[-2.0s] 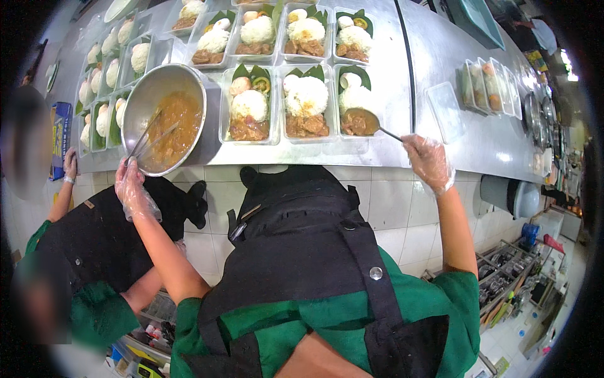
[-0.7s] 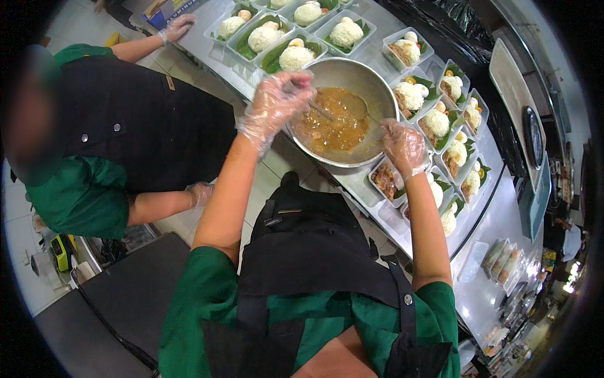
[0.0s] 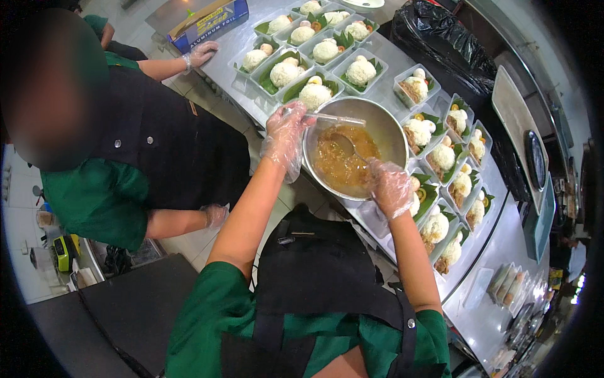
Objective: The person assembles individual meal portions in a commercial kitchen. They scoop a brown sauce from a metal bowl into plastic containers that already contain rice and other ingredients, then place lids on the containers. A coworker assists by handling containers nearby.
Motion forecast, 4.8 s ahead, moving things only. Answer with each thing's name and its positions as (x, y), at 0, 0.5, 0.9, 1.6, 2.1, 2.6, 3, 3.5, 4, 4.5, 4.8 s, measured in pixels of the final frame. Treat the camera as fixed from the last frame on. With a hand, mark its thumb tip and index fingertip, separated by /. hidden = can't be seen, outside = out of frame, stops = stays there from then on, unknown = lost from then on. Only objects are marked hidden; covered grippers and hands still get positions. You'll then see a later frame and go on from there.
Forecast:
metal serving spoon: (355, 154) (359, 156) (370, 167) (378, 156) (351, 182) (343, 168) (337, 171) (327, 174) (326, 179) stops
metal tongs: (330, 118) (329, 122) (329, 134) (327, 123) (330, 132) (325, 133) (323, 137) (311, 139) (369, 170) stops
left hand: (303, 107)/(298, 103) (303, 112)/(298, 109) (313, 131)/(307, 119) (305, 113)/(297, 107) (295, 127)/(288, 120) (303, 126)/(301, 113) (305, 138)/(305, 123) (285, 151)/(295, 124) (399, 78)/(404, 2) (380, 122)/(399, 92) (285, 120)/(290, 109)
right hand: (376, 174)/(374, 165) (378, 183)/(375, 171) (393, 189)/(388, 179) (398, 180)/(395, 171) (360, 210)/(358, 201) (351, 199)/(351, 190) (345, 198)/(345, 191) (335, 185)/(339, 184) (341, 199)/(342, 196) stops

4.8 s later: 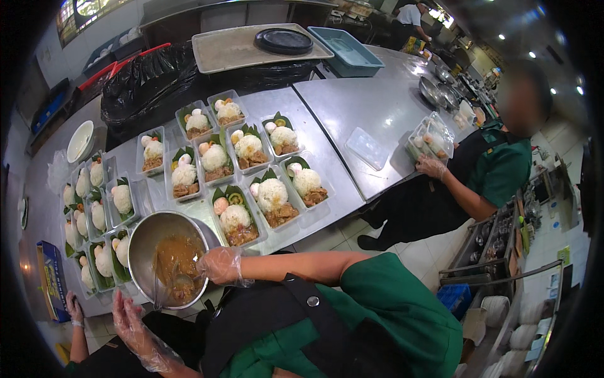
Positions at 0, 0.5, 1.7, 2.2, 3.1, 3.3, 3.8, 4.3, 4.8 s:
metal bowl of brown sauce: (170, 260) (170, 260) (159, 254) (278, 140) (353, 96) stops
metal serving spoon: (191, 282) (191, 279) (186, 282) (303, 154) (366, 108) (366, 99) (366, 108) (369, 111) (367, 88)
left hand: (126, 303)/(121, 292) (164, 306)/(171, 316) (138, 298)/(135, 293) (229, 166)/(226, 165) (326, 101)/(310, 100) (315, 87)/(294, 75) (317, 143)/(308, 114) (271, 189)/(261, 166) (234, 208)/(216, 196)
right hand: (208, 275)/(207, 272) (206, 277)/(207, 272) (214, 273)/(212, 272) (328, 155)/(322, 157) (375, 114)/(373, 114) (379, 109)/(377, 109) (376, 117)/(376, 118) (380, 120)/(379, 119) (387, 100)/(384, 100)

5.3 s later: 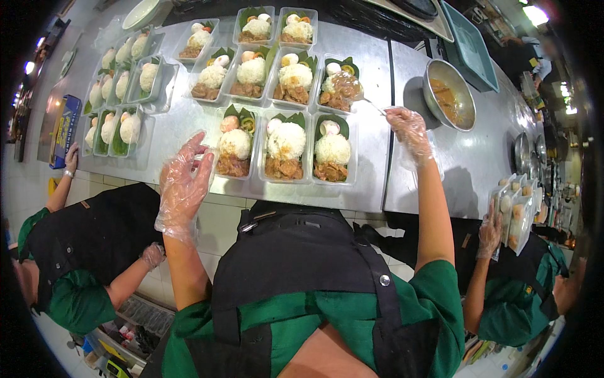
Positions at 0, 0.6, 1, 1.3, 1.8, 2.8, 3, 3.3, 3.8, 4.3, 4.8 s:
metal serving spoon: (362, 98) (353, 103) (415, 96) (467, 129) (457, 120) (443, 102) (443, 105) (457, 104) (450, 107) (446, 116) (440, 103)
metal tongs: (444, 98) (444, 98) (444, 98) (444, 98) (441, 87) (432, 75) (430, 76) (433, 74) (435, 78) stops
left hand: (209, 154)/(201, 134) (190, 164)/(183, 146) (204, 144)/(199, 128) (337, 124)/(334, 114) (427, 89)/(427, 82) (418, 73)/(410, 71) (418, 75)/(411, 74) (427, 75)/(411, 73) (428, 75)/(412, 78) (431, 74)/(417, 81) (432, 73)/(419, 79)
right hand: (389, 116)/(387, 114) (383, 114)/(379, 110) (436, 120)/(434, 118) (476, 137)/(476, 141) (472, 129)/(471, 132) (457, 120)/(456, 115) (459, 121)/(457, 116) (472, 123)/(471, 118) (461, 125)/(461, 120) (461, 131)/(459, 130) (449, 122)/(448, 118)

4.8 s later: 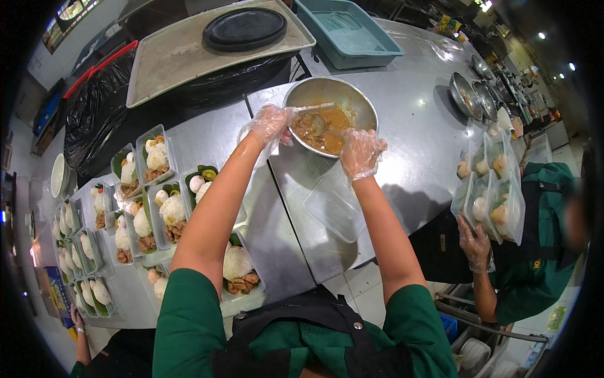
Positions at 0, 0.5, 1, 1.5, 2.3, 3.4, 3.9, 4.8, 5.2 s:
metal serving spoon: (329, 130) (330, 119) (339, 134) (327, 138) (327, 135) (363, 151) (382, 168) (252, 257) (177, 234)
metal tongs: (308, 109) (297, 95) (298, 98) (299, 98) (298, 97) (298, 127) stops
left hand: (298, 109)/(290, 124) (278, 101)/(281, 113) (279, 103)/(281, 114) (283, 103)/(286, 114) (283, 101)/(286, 112) (254, 126)/(263, 136) (178, 264)/(195, 259) (127, 323)/(133, 317) (130, 329)/(136, 325)
right hand: (351, 144)/(348, 141) (356, 133)/(351, 124) (366, 147)/(364, 142) (352, 150)/(349, 147) (354, 150)/(350, 146) (393, 170)/(390, 165) (407, 197)/(405, 191) (290, 273)/(289, 266) (205, 236)/(204, 229)

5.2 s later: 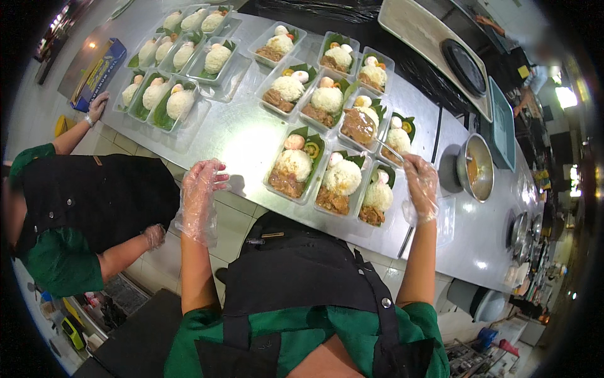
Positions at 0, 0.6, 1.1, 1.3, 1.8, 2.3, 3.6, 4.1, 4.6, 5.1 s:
metal serving spoon: (377, 140) (351, 116) (362, 96) (363, 64) (364, 61) (467, 149) (464, 180) (468, 193) (466, 195) (476, 224)
metal tongs: (469, 160) (469, 160) (469, 160) (469, 160) (469, 160) hidden (475, 149) (485, 154) (474, 157) (468, 173)
left hand: (213, 162)/(218, 164) (206, 156)/(212, 159) (213, 141)/(219, 145) (215, 140)/(221, 144) (214, 144)/(220, 147) (243, 146)/(245, 147) (460, 144)/(452, 137) (471, 150)/(464, 149) (464, 155)/(456, 153) (456, 159)/(450, 147)
right hand: (408, 164)/(405, 159) (381, 130)/(378, 127) (391, 113)/(388, 112) (387, 83)/(389, 82) (390, 78)/(389, 75) (475, 180)/(473, 176) (474, 199)/(473, 191) (477, 210)/(473, 205) (474, 216)/(472, 210) (483, 246)/(481, 240)

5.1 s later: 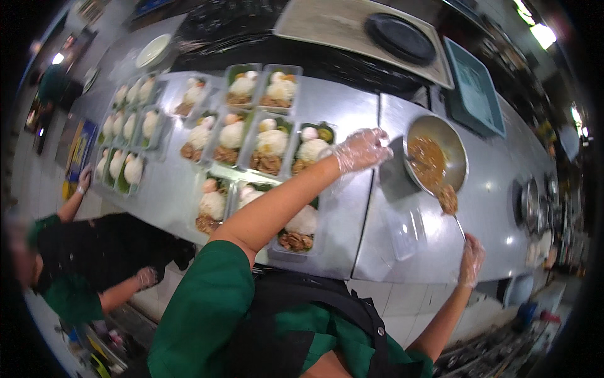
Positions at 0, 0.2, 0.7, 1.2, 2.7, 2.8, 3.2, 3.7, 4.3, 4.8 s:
metal serving spoon: (455, 216) (457, 203) (347, 94) (297, 98) (201, 102) (201, 101) (233, 97) (283, 144) (274, 157) (451, 222)
left hand: (388, 151)/(382, 138) (343, 164)/(342, 155) (219, 188)/(225, 184) (191, 187)/(197, 182) (161, 211)/(167, 206) (161, 212)/(167, 207) (167, 211)/(173, 206) (178, 214)/(183, 209) (176, 215)/(182, 210) (379, 213)/(377, 198)
right hand: (468, 243)/(467, 235) (470, 231)/(469, 224) (379, 113)/(379, 108) (324, 103)/(323, 100) (220, 99)/(220, 96) (221, 100)/(221, 97) (261, 102)/(264, 96) (313, 153)/(310, 147) (309, 176)/(302, 164) (448, 259)/(449, 251)

